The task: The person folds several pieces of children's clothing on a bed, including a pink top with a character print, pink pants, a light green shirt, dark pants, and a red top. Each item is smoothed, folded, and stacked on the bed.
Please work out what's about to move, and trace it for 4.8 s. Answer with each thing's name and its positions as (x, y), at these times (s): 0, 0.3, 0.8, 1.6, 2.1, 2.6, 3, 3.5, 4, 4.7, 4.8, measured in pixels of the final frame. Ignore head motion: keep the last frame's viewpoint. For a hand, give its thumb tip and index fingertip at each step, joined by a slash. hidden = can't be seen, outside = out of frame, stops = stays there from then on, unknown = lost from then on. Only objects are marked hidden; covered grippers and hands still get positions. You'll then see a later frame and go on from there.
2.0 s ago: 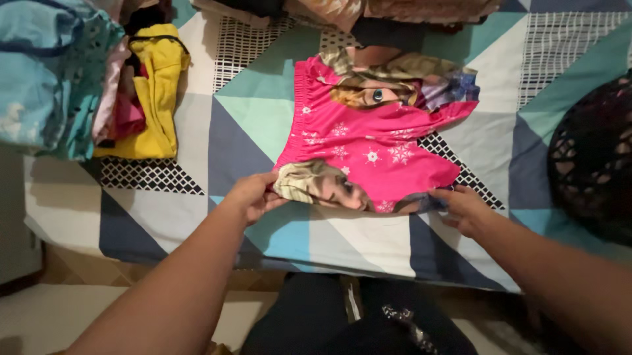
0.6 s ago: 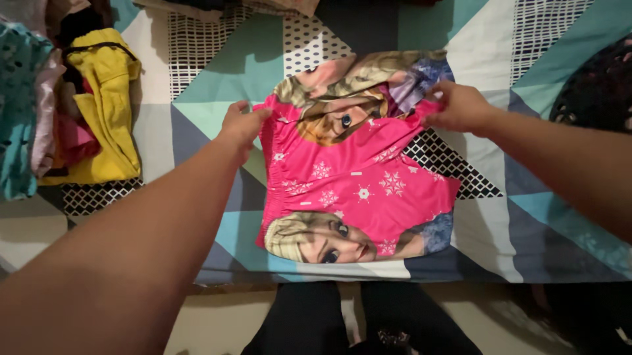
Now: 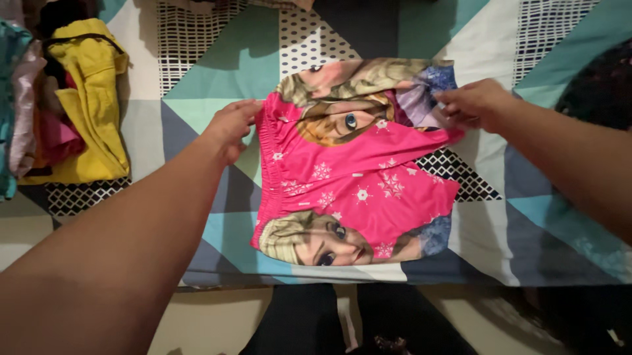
hot pink character-print shorts: (355, 163) (350, 156) (353, 149) (350, 150) (353, 154) (356, 150) (355, 150) (354, 150) (352, 164) (353, 137) (349, 120)
left hand: (261, 108)/(258, 105) (250, 103)/(255, 106) (250, 99)/(257, 101) (240, 100)/(244, 102) (259, 171)/(253, 170) (265, 224)/(262, 231) (264, 231)/(260, 232) (258, 235)/(245, 218) (252, 273)/(266, 242) (251, 208)/(243, 196) (239, 161)/(242, 163)
right hand: (442, 98)/(450, 106) (460, 52)/(457, 45) (429, 57)/(433, 58) (434, 90)/(435, 55) (459, 162)/(470, 159) (478, 158)/(477, 157) (435, 216)/(443, 207) (447, 206)/(452, 207) (449, 278)/(453, 266) (480, 164)/(474, 162) (499, 92)/(498, 96)

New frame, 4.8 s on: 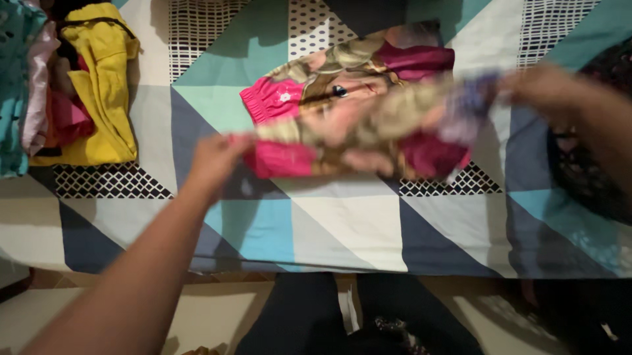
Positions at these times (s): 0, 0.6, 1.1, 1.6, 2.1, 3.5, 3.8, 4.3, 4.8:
hot pink character-print shorts: (355, 110) (350, 82) (322, 104) (380, 95) (372, 107) outside outside outside outside
left hand: (252, 140)/(254, 144) (278, 111)/(250, 108) (236, 139)/(240, 115) (424, 129)/(381, 72) (348, 126)/(326, 119) outside outside outside outside
right hand: (498, 86)/(497, 91) (425, 81)/(452, 56) (416, 117)/(418, 103) (437, 93)/(435, 99) (406, 104)/(401, 109) outside outside outside outside

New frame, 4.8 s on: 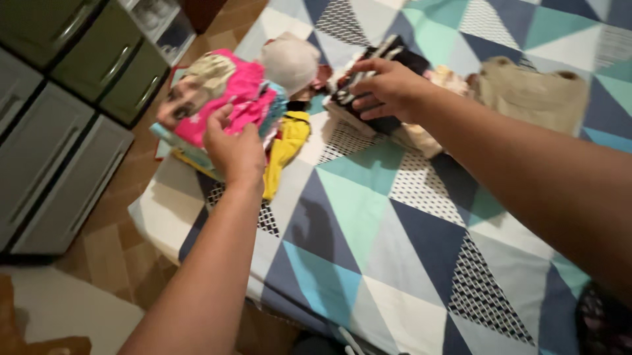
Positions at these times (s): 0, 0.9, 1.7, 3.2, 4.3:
hot pink character-print shorts: (212, 96) (196, 112) stops
left hand: (248, 126)/(229, 108) (631, 251)/outside outside outside outside
right hand: (354, 87)/(352, 71) outside outside outside outside

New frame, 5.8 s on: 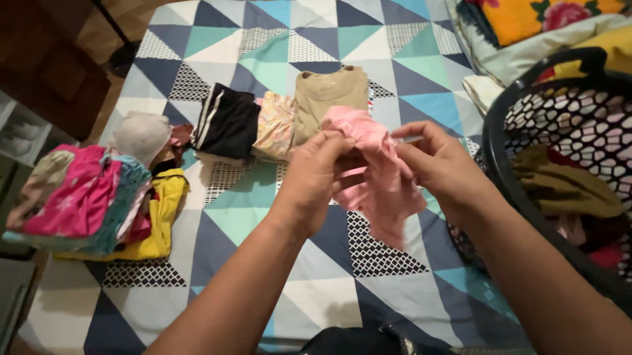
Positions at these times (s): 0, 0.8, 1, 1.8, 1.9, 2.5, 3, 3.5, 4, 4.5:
light pink pants: (375, 173) (367, 216) (345, 190) (366, 202) (370, 214) (365, 210) (357, 204) (358, 206) (355, 202) (351, 211)
left hand: (348, 139)/(356, 141) (354, 169)/(360, 166) (272, 138)/(308, 132) (346, 205)/(347, 204) (341, 203)/(355, 199) (317, 177)/(340, 170) (323, 184)/(336, 180) (329, 187)/(342, 186) (332, 179)/(346, 172) (343, 188)/(347, 191)
right hand: (394, 140)/(388, 139) (374, 159)/(364, 162) (401, 166)/(386, 170) (394, 144)/(363, 143) (395, 149)/(355, 155) (377, 162)/(362, 149) (370, 176)/(351, 173) (378, 170)/(357, 146) (375, 177)/(355, 164) (380, 154)/(349, 156)

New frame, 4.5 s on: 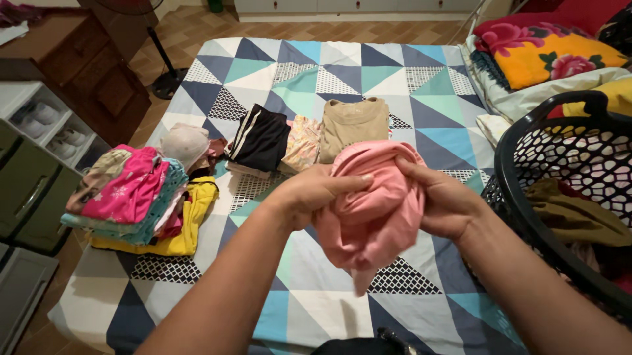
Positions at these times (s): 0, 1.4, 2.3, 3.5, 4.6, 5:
light pink pants: (371, 207) (377, 212) (376, 211) (352, 209) (343, 214) (393, 199)
left hand: (367, 182)/(368, 191) (359, 195)/(364, 198) (358, 179)/(368, 181) (351, 172)/(370, 170) (366, 140)/(368, 162) (367, 207)/(359, 210)
right hand: (400, 156)/(372, 160) (393, 185)/(377, 160) (390, 161)/(371, 158) (382, 162)/(375, 173) (367, 200)/(360, 192) (409, 131)/(381, 141)

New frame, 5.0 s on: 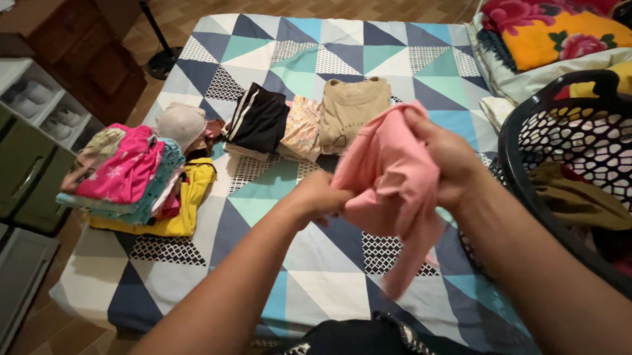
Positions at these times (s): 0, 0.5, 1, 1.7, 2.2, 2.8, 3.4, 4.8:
light pink pants: (393, 182) (361, 179) (362, 200) (360, 211) (345, 208) (339, 206) (338, 200) (328, 201)
left hand: (367, 190)/(358, 194) (350, 117)/(364, 136) (354, 185)/(354, 191) (349, 182)/(360, 185) (335, 187)/(343, 193) (334, 188)/(338, 199) (335, 200)/(335, 191) (330, 185)/(341, 194)
right hand: (411, 112)/(383, 122) (412, 155)/(416, 144) (398, 153)/(383, 158) (365, 196)/(365, 197) (366, 207)/(364, 196) (345, 210)/(344, 197) (339, 195)/(338, 188) (352, 180)/(358, 185)

